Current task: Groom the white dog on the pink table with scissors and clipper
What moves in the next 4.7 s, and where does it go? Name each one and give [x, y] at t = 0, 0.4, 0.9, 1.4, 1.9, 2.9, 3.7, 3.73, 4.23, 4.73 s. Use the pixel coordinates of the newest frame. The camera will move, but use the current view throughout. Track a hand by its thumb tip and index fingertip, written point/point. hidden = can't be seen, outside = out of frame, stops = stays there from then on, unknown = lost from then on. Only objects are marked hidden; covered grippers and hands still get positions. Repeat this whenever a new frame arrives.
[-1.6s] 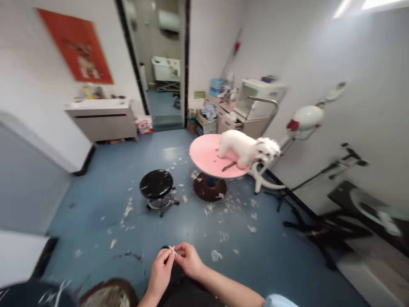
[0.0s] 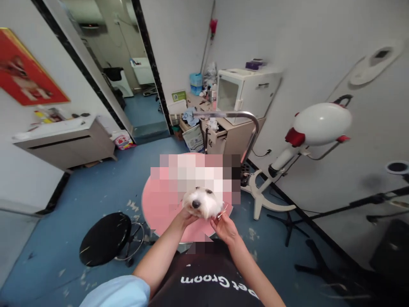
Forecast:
cotton swab: [222, 214] [209, 215] [200, 229] [177, 226] [178, 223] [179, 219] [180, 217] [180, 216] [179, 218] [196, 231]
white dog: [199, 188] [193, 187] [189, 188] [188, 189] stops
left hand: [202, 196]/[207, 197] [179, 206]/[181, 199] [175, 220]/[179, 217] [175, 214]/[174, 219] [178, 215]/[178, 217] [177, 214]/[178, 215] [177, 209]/[178, 211] stops
right hand: [222, 213]/[220, 214] [209, 214]/[207, 215] [195, 228]/[197, 230] [178, 229]/[176, 226] [178, 224]/[175, 221] [178, 223]/[175, 220] [179, 219]/[176, 217] [179, 219]/[176, 216] [179, 225]/[175, 220] [198, 239]/[198, 232]

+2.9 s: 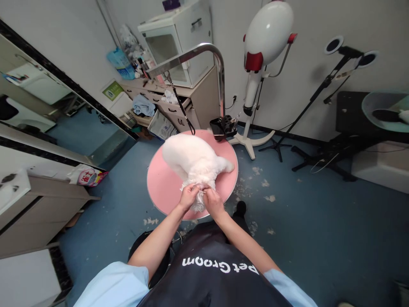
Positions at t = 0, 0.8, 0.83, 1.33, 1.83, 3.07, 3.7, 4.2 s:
cotton swab: [204, 190] [204, 188] [203, 188] [204, 190] [224, 188] hidden [244, 175] hidden
white dog: [194, 164] [194, 163] [194, 163] [193, 163] [192, 164] [200, 161] [205, 156] [206, 155]
left hand: [200, 186]/[201, 188] [198, 183]/[199, 185] [198, 183]/[199, 185] [198, 182]/[199, 185] [197, 184]/[198, 188] [222, 182]/[229, 179] [240, 164]/[238, 169] [238, 162]/[233, 165]
right hand: [206, 194]/[201, 193] [205, 190]/[200, 191] [205, 190]/[200, 190] [208, 194]/[202, 194] [230, 191]/[226, 188] [217, 201]/[215, 203] [246, 176]/[242, 174] [237, 168]/[233, 168]

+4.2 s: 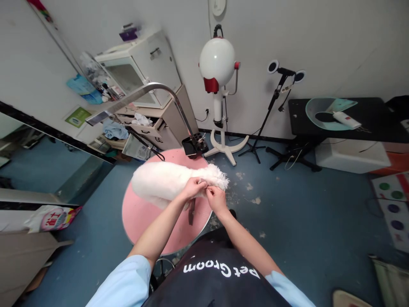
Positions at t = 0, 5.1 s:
white dog: [176, 182] [135, 201]
metal grooming comb: [192, 211] [192, 222]
left hand: [207, 184]/[202, 188] [122, 226]/[127, 220]
right hand: [208, 189]/[204, 190] [190, 237]/[187, 239]

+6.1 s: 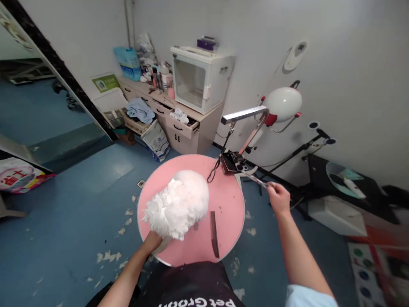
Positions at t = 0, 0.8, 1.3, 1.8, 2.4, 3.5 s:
white dog: [177, 205] [184, 197] [184, 196] [184, 196] [183, 196] [173, 209]
grooming scissors: [259, 182] [170, 269] hidden hidden [186, 236] [207, 264]
left hand: [169, 229]/[168, 218] [170, 229]/[173, 210] [168, 230]/[173, 216] [168, 229]/[171, 223] [169, 227]/[172, 220] [148, 239]/[142, 229]
right hand: [266, 187]/[265, 185] [176, 273]/[175, 271] unknown

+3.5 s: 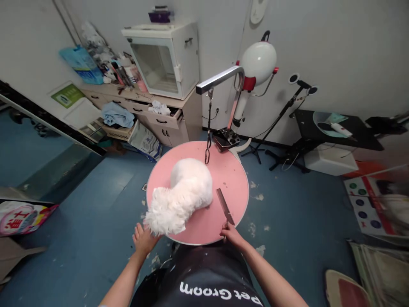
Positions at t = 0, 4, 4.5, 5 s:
white dog: [181, 196] [147, 153] [147, 149] [148, 149]
grooming scissors: [225, 230] hidden [170, 187] [163, 188]
left hand: [166, 227]/[158, 222] [102, 130]/[118, 127] [110, 123]/[116, 122] [112, 126]/[114, 130]

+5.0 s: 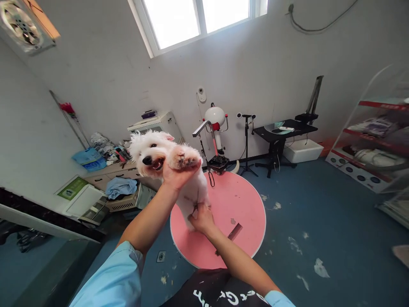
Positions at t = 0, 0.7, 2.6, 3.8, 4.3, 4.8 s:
left hand: [175, 152]/[181, 150] [178, 154]/[184, 151] [167, 161]/[176, 160] [167, 158]/[177, 155] [172, 153]/[178, 153] [170, 155]/[175, 156]

